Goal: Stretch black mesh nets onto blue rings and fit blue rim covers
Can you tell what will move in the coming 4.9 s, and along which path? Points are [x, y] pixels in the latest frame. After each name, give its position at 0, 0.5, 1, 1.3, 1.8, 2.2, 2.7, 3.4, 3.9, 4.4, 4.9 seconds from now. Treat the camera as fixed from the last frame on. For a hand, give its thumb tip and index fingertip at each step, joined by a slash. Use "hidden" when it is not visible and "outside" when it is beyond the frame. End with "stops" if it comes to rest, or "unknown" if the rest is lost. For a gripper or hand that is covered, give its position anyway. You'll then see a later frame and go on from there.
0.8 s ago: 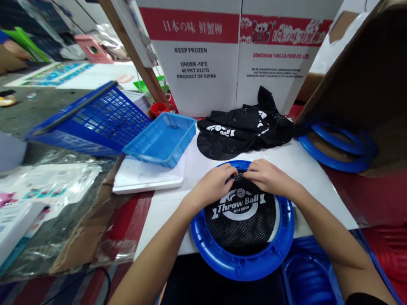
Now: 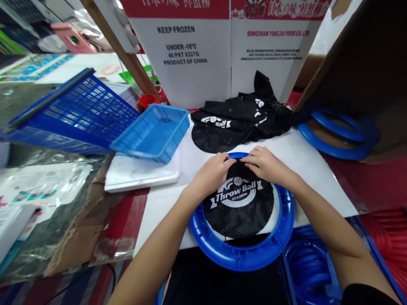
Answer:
blue plastic ring: [241, 210] [241, 210] [241, 211] [242, 211] [244, 211] [249, 207] [243, 183] [245, 186] [251, 190] [247, 193] [240, 188]
black Throw Ball mesh net: [238, 199] [239, 199] [239, 198] [239, 196] [240, 196] [243, 195] [239, 175] [235, 179] [237, 179] [236, 186] [235, 183]
left hand: [226, 165]/[235, 163] [227, 165]/[236, 162] [226, 166]/[236, 162] [224, 166]/[235, 161] [226, 165]/[234, 162] [229, 162]/[235, 159] [240, 202]/[248, 180] [241, 197]/[244, 192] [248, 201]/[250, 181] [242, 207]/[246, 202] [239, 216]/[243, 217]
right hand: [245, 163]/[239, 162] [247, 161]/[238, 161] [248, 161]/[239, 161] [248, 161]/[238, 160] [250, 161]/[238, 161] [248, 162]/[240, 160] [247, 147]/[243, 142] [246, 177]/[238, 168] [253, 198]/[247, 197] [249, 211]/[236, 213] [253, 217]/[246, 222]

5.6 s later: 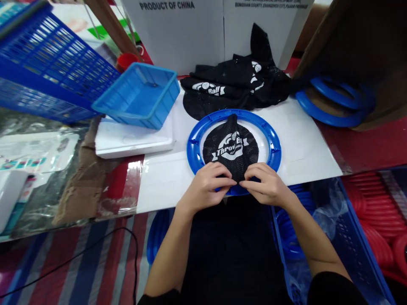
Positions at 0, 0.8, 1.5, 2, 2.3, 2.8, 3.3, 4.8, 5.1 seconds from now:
blue plastic ring: [234, 151] [236, 151] [244, 182] [243, 188] [243, 187] [240, 186] [240, 186] [235, 165] [238, 167]
black Throw Ball mesh net: [231, 147] [231, 147] [234, 172] [233, 177] [233, 176] [231, 174] [232, 173] [228, 159] [232, 162]
left hand: [231, 180]/[237, 185] [228, 178]/[233, 181] [230, 150]/[229, 144] [230, 153]/[228, 152] [231, 145]/[227, 147] [221, 139]/[223, 142] [222, 136]/[223, 140] [207, 137]/[205, 128] [207, 167]/[191, 168]
right hand: [247, 183]/[238, 187] [241, 189]/[241, 189] [240, 146]/[239, 147] [240, 147]/[237, 152] [239, 140]/[234, 145] [236, 139]/[227, 142] [237, 139]/[226, 141] [256, 125]/[257, 127] [250, 149]/[253, 148]

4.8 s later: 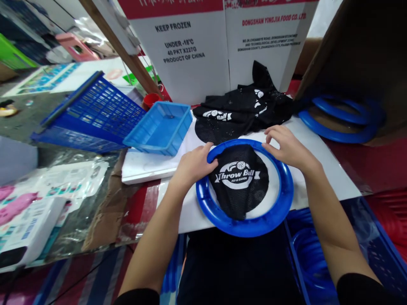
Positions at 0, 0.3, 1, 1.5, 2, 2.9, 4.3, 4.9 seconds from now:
blue plastic ring: [244, 186] [247, 189] [235, 225] [236, 229] [236, 230] [238, 229] [254, 212] [253, 212]
black Throw Ball mesh net: [238, 180] [241, 184] [233, 220] [235, 224] [236, 220] [237, 221] [252, 203] [252, 204]
left hand: [217, 160]/[215, 151] [218, 191]/[202, 192] [235, 184]/[228, 182] [234, 169]/[232, 172] [232, 166]/[233, 169] [231, 170]/[230, 172] [226, 166]/[228, 168] [226, 166]/[228, 168]
right hand: [262, 147]/[264, 149] [259, 169]/[261, 167] [242, 171]/[241, 169] [237, 169]/[237, 172] [237, 167]/[240, 171] [238, 169]/[238, 172] [250, 158]/[250, 161] [252, 157]/[253, 162]

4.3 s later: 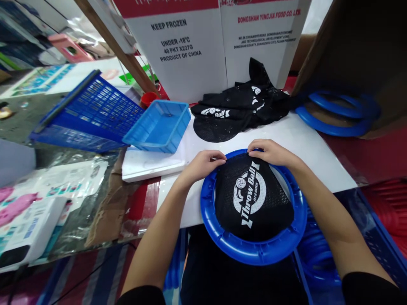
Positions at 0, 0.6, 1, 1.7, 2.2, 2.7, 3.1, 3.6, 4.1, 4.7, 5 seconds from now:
blue plastic ring: [253, 206] [253, 206] [252, 206] [251, 206] [254, 206] [252, 206] [249, 206] [250, 208] [250, 208] [248, 209] [245, 210]
right hand: [249, 153]/[249, 157] [251, 153]/[252, 157] [252, 154]/[251, 158] [252, 155]/[251, 159] [251, 155]/[252, 159] [251, 155]/[251, 159] [240, 159]/[238, 160] [237, 154]/[239, 158] [239, 156]/[240, 159] [240, 157]/[240, 159] [241, 155]/[240, 155]

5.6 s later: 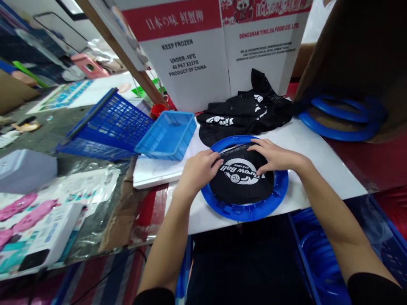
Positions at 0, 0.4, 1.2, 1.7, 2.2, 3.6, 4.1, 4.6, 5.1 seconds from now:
blue plastic ring: [244, 177] [248, 196] [252, 199] [249, 198] [249, 198] [247, 199] [250, 208] [255, 216] [255, 214]
black Throw Ball mesh net: [241, 175] [246, 194] [247, 192] [244, 191] [243, 191] [241, 193] [246, 199] [250, 208] [250, 207]
left hand: [222, 163]/[219, 165] [234, 183]/[226, 177] [227, 164]/[225, 165] [223, 163]/[222, 165] [221, 162]/[222, 155] [221, 162]/[226, 163] [236, 178]/[231, 173] [231, 170]/[230, 172] [229, 168]/[227, 172]
right hand: [256, 175]/[247, 156] [253, 166]/[250, 163] [258, 155]/[263, 156] [258, 151]/[258, 156] [259, 151]/[259, 156] [260, 154]/[259, 158] [248, 170]/[245, 167] [251, 162]/[252, 165] [252, 161]/[252, 165]

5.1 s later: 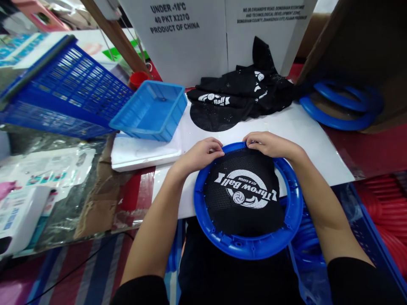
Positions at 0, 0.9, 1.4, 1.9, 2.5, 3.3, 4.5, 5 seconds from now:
black Throw Ball mesh net: [244, 192] [240, 193] [241, 196] [240, 198] [240, 198] [239, 195] [235, 193] [235, 193]
left hand: [223, 153]/[222, 157] [222, 154]/[221, 157] [232, 165]/[234, 160] [236, 162]/[236, 161] [235, 165]/[233, 164] [230, 151]/[229, 154] stops
right hand: [249, 146]/[247, 150] [248, 148]/[249, 152] [242, 161]/[233, 161] [240, 160]/[234, 164] [242, 167]/[235, 164] [238, 151]/[237, 152] stops

